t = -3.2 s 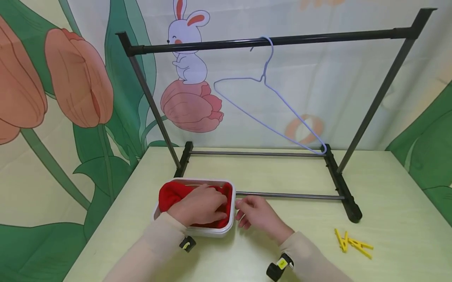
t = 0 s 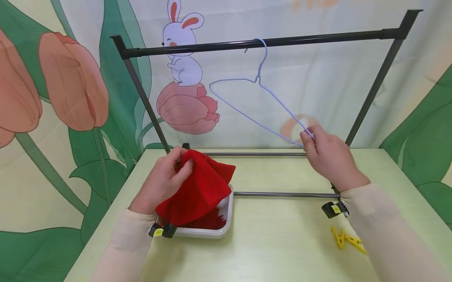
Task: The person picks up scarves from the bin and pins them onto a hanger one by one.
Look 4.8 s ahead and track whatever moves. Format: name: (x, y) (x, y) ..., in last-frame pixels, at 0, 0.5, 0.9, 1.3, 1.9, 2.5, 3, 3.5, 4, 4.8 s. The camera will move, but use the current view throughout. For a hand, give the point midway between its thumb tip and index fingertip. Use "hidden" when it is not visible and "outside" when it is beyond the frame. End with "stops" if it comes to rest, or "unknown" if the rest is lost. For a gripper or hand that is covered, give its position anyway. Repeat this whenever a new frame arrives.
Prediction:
red fringed scarf: (198, 192) (198, 194) (199, 194) (199, 192) (200, 177) (230, 178) (229, 195) (229, 184) (221, 187) (233, 195)
light blue wire hanger: (258, 83) (259, 83) (270, 72) (273, 93) (245, 133) (235, 130) (226, 137) (229, 135) (231, 134) (227, 132)
white plastic bin: (194, 214) (194, 214) (194, 214) (194, 214) (194, 214) (211, 215) (207, 214) stops
left hand: (197, 160) (198, 164) (199, 165) (197, 161) (196, 139) (231, 140) (245, 159) (230, 194) (216, 172) (244, 163)
right hand: (298, 137) (295, 136) (304, 133) (310, 155) (287, 183) (277, 190) (271, 192) (272, 190) (271, 189) (265, 185)

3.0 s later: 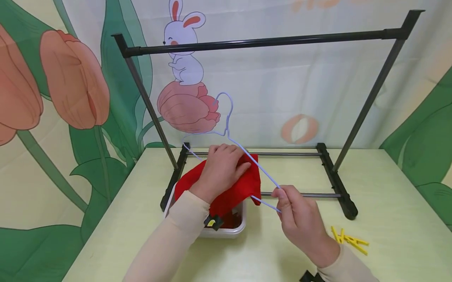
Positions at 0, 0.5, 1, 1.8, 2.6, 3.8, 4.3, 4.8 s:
red fringed scarf: (230, 194) (229, 183) (222, 186) (233, 194) (222, 192) stops
light blue wire hanger: (227, 136) (230, 134) (232, 134) (228, 131) (228, 130) (219, 130) stops
left hand: (245, 158) (230, 194) (216, 171) (244, 163) (205, 161) (223, 154) (210, 155) (202, 172)
right hand: (272, 191) (272, 189) (271, 188) (265, 184) (269, 184) stops

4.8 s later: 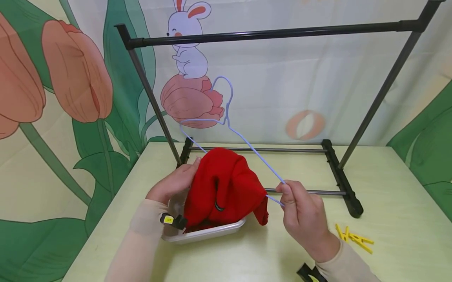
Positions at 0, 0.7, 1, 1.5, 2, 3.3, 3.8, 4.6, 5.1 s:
red fringed scarf: (223, 188) (222, 183) (220, 176) (220, 181) (213, 173) (229, 176) (228, 178) (236, 190) (229, 185)
light blue wire hanger: (227, 125) (229, 127) (231, 124) (231, 124) (230, 120) (229, 116) (230, 117) (231, 114) (233, 115)
left hand: (205, 168) (204, 141) (201, 130) (201, 136) (242, 193) (264, 199) (272, 193) (197, 142) (183, 134)
right hand: (275, 185) (277, 188) (279, 190) (282, 189) (279, 185) (280, 181) (286, 180) (289, 178) (294, 179)

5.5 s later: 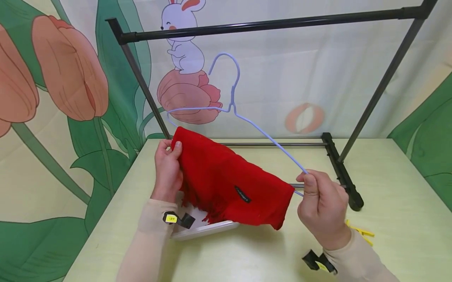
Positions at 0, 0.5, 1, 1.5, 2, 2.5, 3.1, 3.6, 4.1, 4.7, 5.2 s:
red fringed scarf: (230, 182) (231, 181) (228, 178) (232, 175) (235, 180) (238, 183) (235, 182) (235, 182) (235, 182) (238, 186) (239, 187)
left hand: (181, 140) (191, 142) (266, 211) (249, 197) (271, 213) (223, 161) (189, 129) (186, 131) (235, 151) (235, 155) (185, 118)
right hand: (295, 175) (293, 178) (292, 176) (291, 175) (291, 173) (293, 172) (295, 174) (298, 175) (299, 175) (299, 176) (305, 170)

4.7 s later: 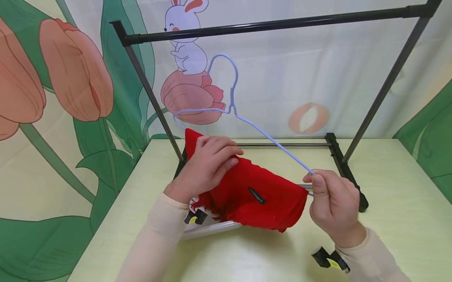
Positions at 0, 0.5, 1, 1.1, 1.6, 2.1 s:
red fringed scarf: (240, 186) (241, 187) (243, 188) (244, 185) (250, 173) (271, 158)
light blue wire hanger: (232, 113) (237, 110) (239, 108) (238, 106) (236, 82) (256, 48)
left hand: (238, 156) (188, 118) (184, 125) (181, 122) (175, 110) (186, 97)
right hand: (302, 176) (308, 170) (313, 156) (313, 152) (343, 154) (338, 206)

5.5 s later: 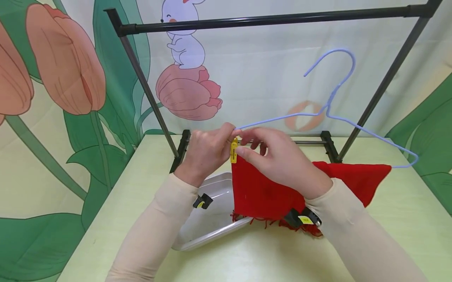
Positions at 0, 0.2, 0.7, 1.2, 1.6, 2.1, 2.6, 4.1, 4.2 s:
red fringed scarf: (297, 196) (292, 189) (289, 184) (288, 184) (289, 186) (289, 185) (289, 186) (290, 190) (290, 190)
light blue wire hanger: (326, 113) (314, 108) (298, 102) (296, 102) (296, 104) (296, 104) (297, 106) (304, 114) (304, 113)
yellow clothespin: (234, 151) (226, 150) (216, 147) (215, 148) (215, 149) (216, 150) stops
yellow clothespin: (360, 234) (360, 234) (360, 234) (360, 230) (367, 204) (381, 183) (394, 164) (373, 158) (373, 158)
left hand: (236, 136) (228, 134) (219, 132) (218, 133) (218, 134) (218, 135) (220, 135) (222, 138) (222, 138)
right hand: (239, 145) (271, 162) (349, 223) (354, 231) (362, 204) (378, 182) (393, 157) (370, 150) (370, 151)

